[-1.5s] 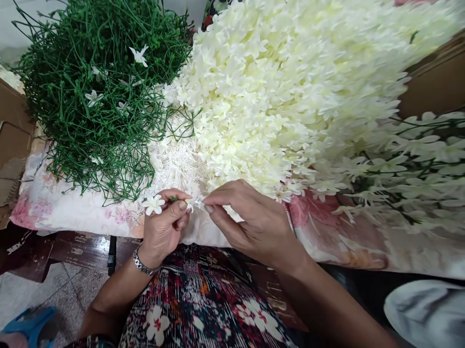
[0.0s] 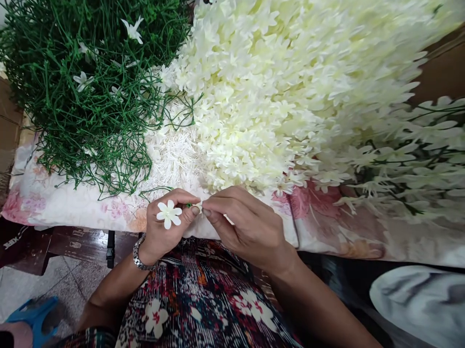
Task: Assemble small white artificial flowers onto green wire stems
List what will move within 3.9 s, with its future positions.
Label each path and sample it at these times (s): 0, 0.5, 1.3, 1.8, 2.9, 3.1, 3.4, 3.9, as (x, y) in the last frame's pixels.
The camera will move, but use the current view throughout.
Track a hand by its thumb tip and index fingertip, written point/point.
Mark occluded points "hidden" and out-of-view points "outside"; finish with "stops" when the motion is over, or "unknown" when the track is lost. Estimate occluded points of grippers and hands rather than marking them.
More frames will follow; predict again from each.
green stem with white flower: (174, 211) (173, 211) (188, 225) (193, 223) (196, 221) stops
small white flower: (198, 208) (202, 209) (212, 216) (207, 215) (205, 215) (204, 215) (207, 215) (208, 212)
left hand: (199, 209)/(202, 205) (198, 208)/(200, 210) (191, 222)/(210, 211) (189, 222)/(198, 226) (189, 223)/(189, 232) (191, 221)/(193, 228) (190, 220)/(196, 230) (191, 220)/(190, 229)
right hand: (209, 213)/(201, 209) (204, 217)/(193, 201) (218, 218)/(210, 214) (216, 213)/(214, 221) (212, 214)/(204, 218) (211, 223)/(203, 205) (221, 221)/(212, 215) (217, 217)/(210, 217)

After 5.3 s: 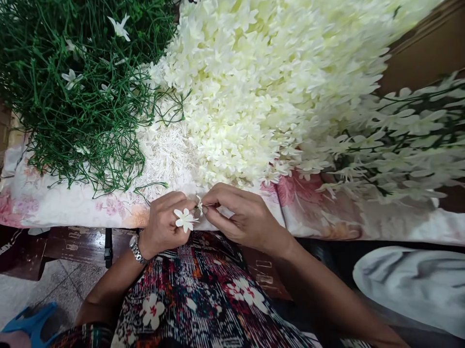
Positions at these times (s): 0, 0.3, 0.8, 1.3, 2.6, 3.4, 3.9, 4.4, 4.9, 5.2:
green stem with white flower: (188, 216) (189, 215) outside outside hidden hidden hidden hidden hidden hidden
branched green wire stem: hidden hidden hidden hidden (148, 201) (174, 209) (187, 202) (186, 218) (195, 219) (198, 220)
left hand: (190, 213)/(195, 217) (186, 215)/(191, 221) (208, 213)/(217, 171) (156, 198)/(164, 186) (125, 206)/(136, 192) (165, 199)/(172, 199) (181, 202)/(189, 203) (189, 197)/(191, 204) (192, 200)/(193, 208) (199, 205)/(201, 210)
right hand: (209, 209)/(203, 210) (208, 206)/(202, 209) outside/(458, 140) (429, 162)/outside (168, 193)/(166, 196) (187, 204)/(180, 191) (192, 204)/(185, 201) (191, 211)/(190, 205) (198, 211)/(194, 210) (199, 212)/(203, 215)

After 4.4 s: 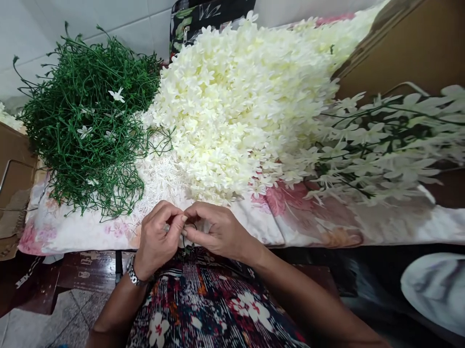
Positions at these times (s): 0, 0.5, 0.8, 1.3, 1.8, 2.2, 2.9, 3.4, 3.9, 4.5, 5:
branched green wire stem: (182, 235) (190, 235) (192, 237) (190, 235) (196, 236) hidden hidden hidden (211, 228) (203, 232) (194, 236)
left hand: (182, 216)/(185, 222) (185, 219)/(187, 226) (191, 223)/(193, 227) (186, 231)/(189, 234) (189, 237)/(197, 238) (187, 246)/(196, 251) (193, 263)/(203, 271) (180, 248)/(184, 252) (174, 221)/(179, 209) (193, 234)/(197, 224) (192, 240)/(201, 223)
right hand: (187, 229)/(186, 223) (192, 228)/(189, 228) (194, 229)/(197, 232) (196, 234)/(193, 234) (192, 248)/(199, 251) (197, 251)/(216, 260) (205, 265)/(225, 275) (227, 263)/(232, 282) (212, 230)/(208, 215) (218, 230)/(215, 230) (207, 239)/(197, 237)

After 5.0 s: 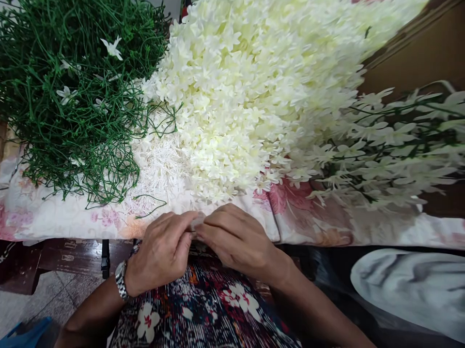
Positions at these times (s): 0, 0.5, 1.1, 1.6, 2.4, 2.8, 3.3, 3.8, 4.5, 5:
branched green wire stem: (192, 231) (168, 217) (169, 216) (171, 215) (182, 225) (170, 219) (180, 219) (189, 222) (189, 220) (186, 218)
small white flower: hidden hidden hidden (190, 214) (194, 215) (192, 216) (203, 212) (197, 224) (191, 216) (188, 215)
left hand: (189, 235)/(201, 217) (171, 214)/(179, 213) (198, 202)/(205, 202) (190, 210)/(188, 209) (194, 218)/(197, 217) (191, 216)/(191, 217) (180, 214)/(191, 215) (186, 224)/(193, 226) (186, 220)/(190, 226) (184, 218)/(189, 226)
right hand: (206, 235)/(196, 232) (195, 207)/(199, 213) (238, 215)/(230, 211) (221, 220)/(213, 216) (208, 220)/(200, 219) (198, 225)/(188, 209) (209, 215)/(207, 214) (207, 227)/(197, 224) (199, 218)/(196, 222) (194, 217)/(192, 221)

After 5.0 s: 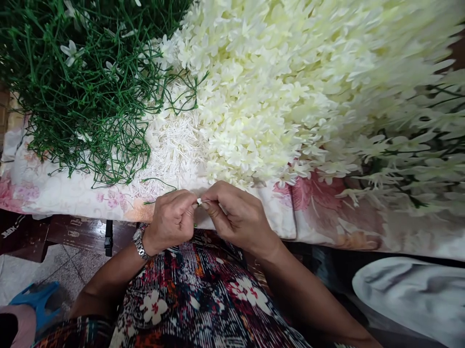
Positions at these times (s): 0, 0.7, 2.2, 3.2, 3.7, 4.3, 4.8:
branched green wire stem: (196, 205) (197, 204) hidden (191, 204) (179, 207) (176, 211) (184, 212)
small white flower: (200, 201) (204, 201) (198, 197) (196, 200) (181, 189) (166, 216) (173, 213)
left hand: (195, 205)/(199, 213) (192, 206)/(204, 206) (189, 202)/(197, 202) (189, 204)/(195, 206) (177, 190)/(180, 185) (187, 214)/(191, 211) (201, 212)/(206, 217)
right hand: (207, 204)/(204, 208) (215, 212)/(205, 206) (210, 204)/(203, 198) (205, 204)/(200, 206) (204, 228)/(202, 197) (203, 218)/(190, 217) (215, 226)/(207, 215)

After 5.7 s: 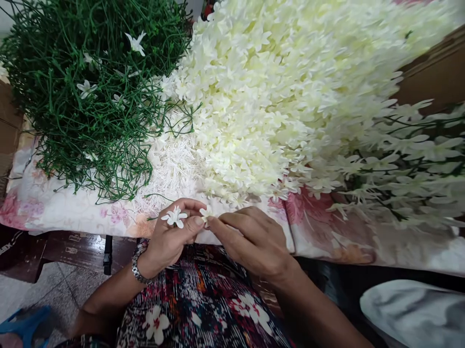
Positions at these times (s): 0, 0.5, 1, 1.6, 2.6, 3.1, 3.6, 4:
branched green wire stem: (183, 217) (154, 214) (156, 212) (172, 209) (180, 217) (180, 215) (182, 219) (185, 218)
small white flower: (174, 217) (143, 219) (146, 215) (163, 214) (173, 229) (169, 217) (170, 221) (168, 225)
small white flower: (207, 215) (172, 212) (176, 209) (191, 204) (199, 207) (199, 222) (204, 223) (213, 219)
left hand: (205, 218)/(205, 213) (167, 211)/(165, 210) (169, 208)/(170, 205) (184, 205)/(184, 202) (194, 215)/(196, 209) (197, 218)/(196, 216) (200, 221)/(199, 221) (192, 221)/(207, 213)
right hand: (217, 232)/(209, 223) (197, 187)/(195, 189) (200, 206)/(198, 206) (213, 220)/(212, 216) (206, 214)/(201, 209) (205, 226)/(201, 219) (202, 230)/(198, 214) (218, 224)/(214, 218)

